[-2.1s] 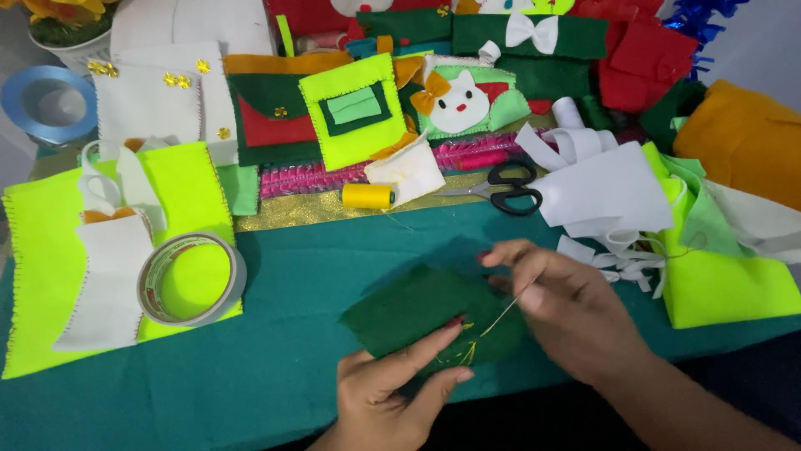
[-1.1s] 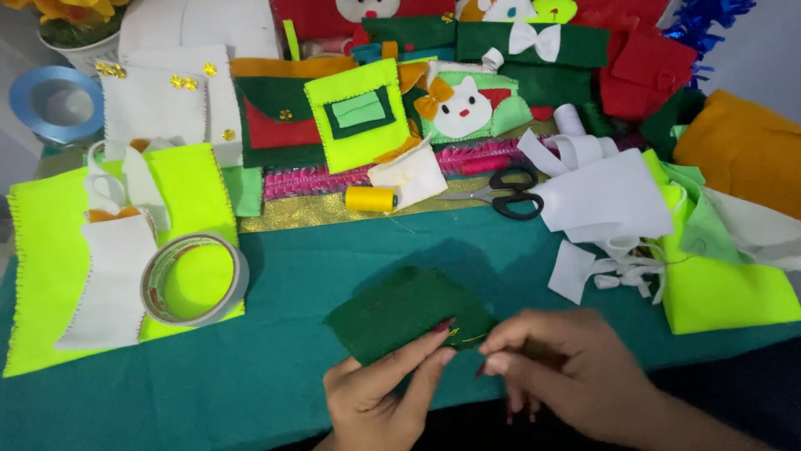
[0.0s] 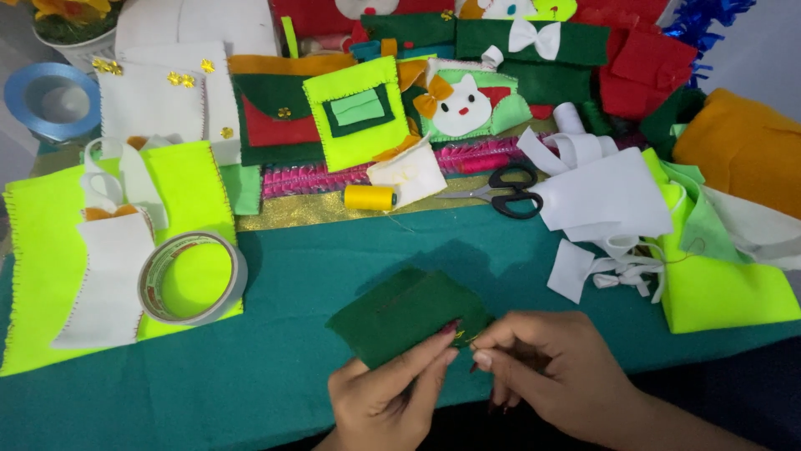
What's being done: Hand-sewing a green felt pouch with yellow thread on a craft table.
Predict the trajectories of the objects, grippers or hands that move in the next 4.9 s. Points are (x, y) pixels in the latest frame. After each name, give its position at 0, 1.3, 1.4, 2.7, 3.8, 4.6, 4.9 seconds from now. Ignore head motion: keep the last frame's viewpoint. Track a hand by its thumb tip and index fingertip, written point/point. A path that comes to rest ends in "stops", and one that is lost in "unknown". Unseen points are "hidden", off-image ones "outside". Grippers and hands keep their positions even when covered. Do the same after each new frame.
dark green felt pouch: (409, 319) (415, 322) (419, 321) (432, 319) (406, 313) (412, 317) (411, 318)
sewing needle with yellow thread: (468, 346) (470, 330) (475, 329) (589, 235) (474, 354) (461, 342) (459, 341)
left hand: (451, 351)/(450, 332) (452, 359)/(459, 333) (456, 360)/(465, 332) (466, 361)/(462, 316) (446, 340)/(439, 310) (447, 342)/(446, 320) (443, 339)/(441, 316)
right hand: (478, 355)/(472, 360) (482, 327)/(472, 316) (486, 325)/(478, 322) (594, 240)/(590, 231) (482, 345)/(476, 354) (472, 346)/(462, 351) (472, 342)/(463, 350)

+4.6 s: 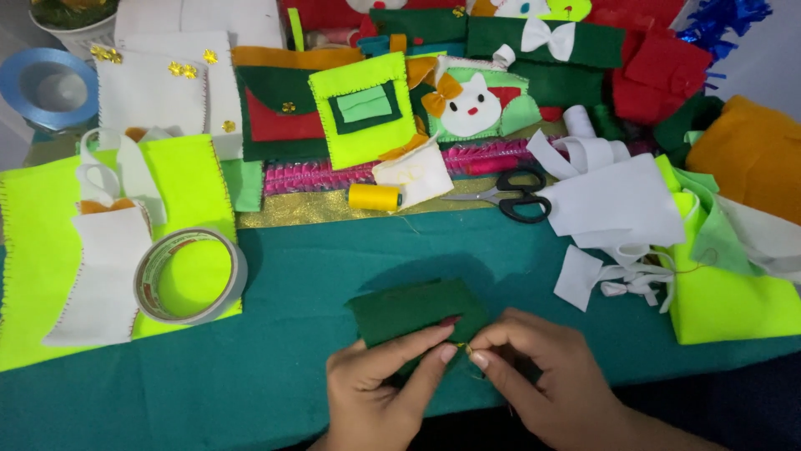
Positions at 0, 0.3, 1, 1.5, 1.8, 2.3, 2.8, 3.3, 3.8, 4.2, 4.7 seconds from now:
sewing needle with yellow thread: (466, 347) (464, 346) (463, 346) (459, 357) (463, 344) (512, 324) (655, 276) (621, 255) (521, 302) (566, 265) (544, 342)
left hand: (453, 347)/(452, 324) (449, 344)/(447, 320) (453, 347)/(450, 325) (450, 348)/(448, 324) (450, 350)/(450, 327) (459, 355)/(454, 325) (466, 361)/(461, 316) (460, 354)/(465, 312) (461, 359)/(464, 301) (445, 349)/(457, 310) (453, 350)/(451, 320)
right hand: (477, 351)/(467, 356) (477, 348)/(467, 355) (475, 350)/(463, 358) (473, 353)/(479, 350) (475, 349)/(466, 332) (524, 324)/(514, 330) (660, 276)/(657, 268) (607, 259)/(603, 255) (524, 302)/(511, 304) (575, 270)/(564, 267) (561, 336)/(543, 336)

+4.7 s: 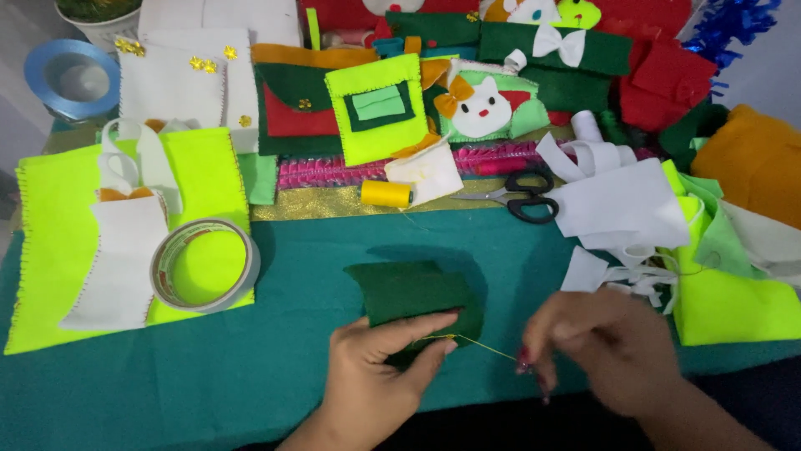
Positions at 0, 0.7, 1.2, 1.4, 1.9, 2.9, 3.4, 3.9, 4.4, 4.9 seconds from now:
sewing needle with yellow thread: (551, 336) (472, 330) (467, 331) (467, 333) (468, 346) (606, 361) (608, 380) (462, 342) (471, 335) (463, 331)
left hand: (459, 344)/(458, 314) (458, 349)/(459, 300) (455, 351)/(459, 305) (458, 349)/(461, 304) (466, 354)/(464, 304) (466, 360)/(465, 305) (465, 359)/(464, 304) (459, 353)/(462, 299) stops
right hand: (566, 331)/(550, 329) (497, 340)/(472, 327) (488, 345)/(468, 326) (491, 346)/(469, 330) (484, 344)/(472, 334) (644, 364)/(618, 367) (603, 389)/(587, 377) (492, 349)/(470, 335) (490, 334)/(481, 327) (490, 336)/(468, 326)

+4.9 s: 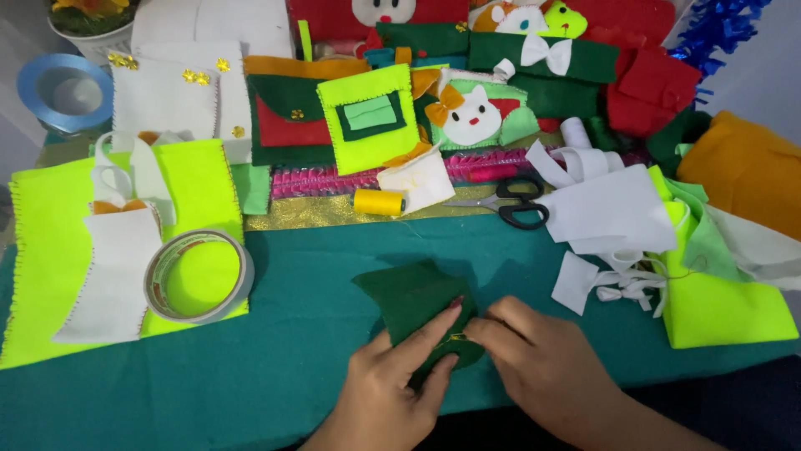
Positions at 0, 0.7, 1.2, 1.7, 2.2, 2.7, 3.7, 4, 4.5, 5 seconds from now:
sewing needle with yellow thread: (459, 336) (459, 337) (457, 340) (457, 332) (448, 344) (448, 342) (440, 348) (443, 345) (445, 345) (446, 421)
left hand: (452, 356)/(458, 305) (442, 348)/(452, 299) (441, 344)/(454, 304) (442, 348)/(450, 299) (454, 360)/(457, 305) (446, 354)/(454, 308) (447, 353)/(450, 309) (445, 354)/(449, 306) (444, 353)/(444, 301) (444, 347)/(436, 294)
right hand: (487, 340)/(464, 330) (479, 336)/(462, 331) (478, 337)/(461, 334) (484, 333)/(465, 313) (462, 343)/(453, 342) (459, 341)/(449, 340) (446, 350)/(443, 346) (443, 354)/(445, 352) (446, 359)/(443, 354) (439, 433)/(423, 399)

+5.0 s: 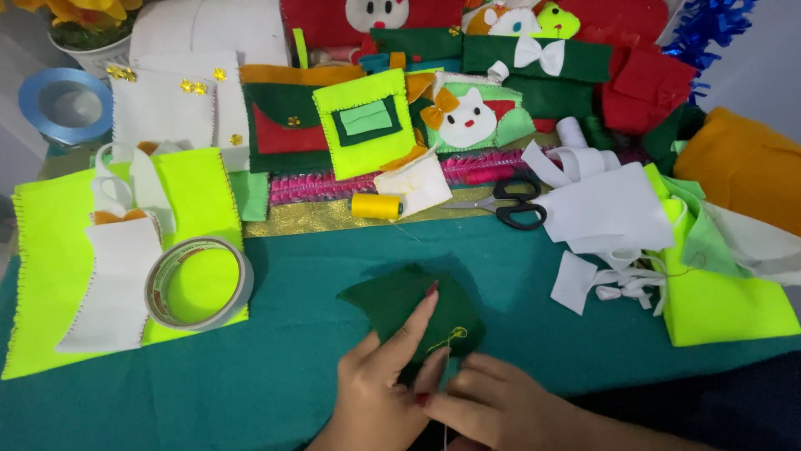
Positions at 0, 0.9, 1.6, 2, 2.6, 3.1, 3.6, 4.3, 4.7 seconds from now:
sewing needle with yellow thread: (446, 423) (481, 377) (456, 336) (455, 336) (460, 341) (457, 343) (460, 333) (445, 341) (454, 343)
left hand: (443, 349)/(434, 297) (446, 349)/(436, 295) (444, 352)/(441, 302) (442, 351)/(443, 302) (435, 345)/(442, 295) (437, 343)/(449, 297) (442, 346)/(441, 299) (443, 355)/(445, 305) (448, 361)/(458, 315)
right hand: (439, 436)/(422, 402) (499, 384)/(481, 379) (480, 354)/(461, 336) (482, 351)/(462, 332) (480, 340)/(463, 334) (473, 337)/(460, 337) (487, 338)/(472, 319) (453, 336)/(446, 332) (459, 342)/(457, 343)

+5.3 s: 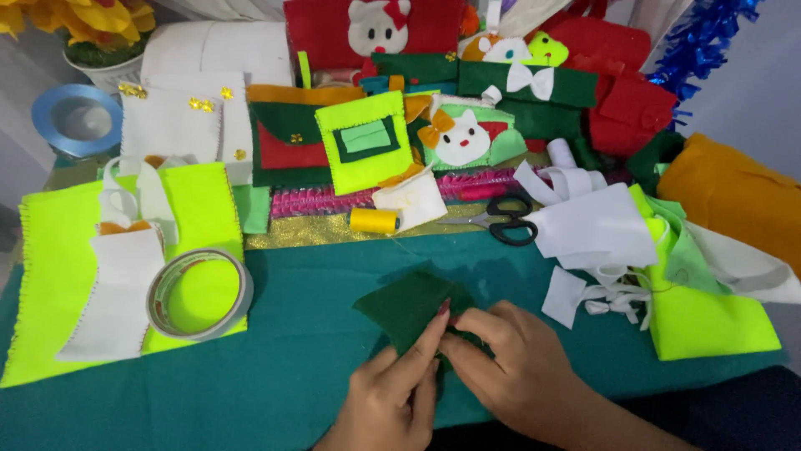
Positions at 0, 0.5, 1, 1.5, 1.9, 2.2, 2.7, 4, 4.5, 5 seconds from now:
sewing needle with yellow thread: (442, 347) (445, 348) (441, 415) outside (447, 379) (463, 360) (462, 356) (450, 352) (450, 356) (454, 358)
left hand: (436, 364)/(445, 310) (438, 370)/(445, 311) (438, 368)/(436, 311) (441, 362)/(425, 304) (436, 360)/(433, 306) (429, 355)/(435, 305) (437, 352)/(433, 323) (432, 355)/(444, 331) stops
right hand: (443, 347)/(439, 339) (447, 364)/(443, 354) (438, 438)/(447, 444) outside (467, 388)/(448, 382) (484, 368)/(465, 359) (487, 364)/(469, 356) (472, 352)/(453, 343) (470, 355)/(453, 344) (470, 355)/(466, 352)

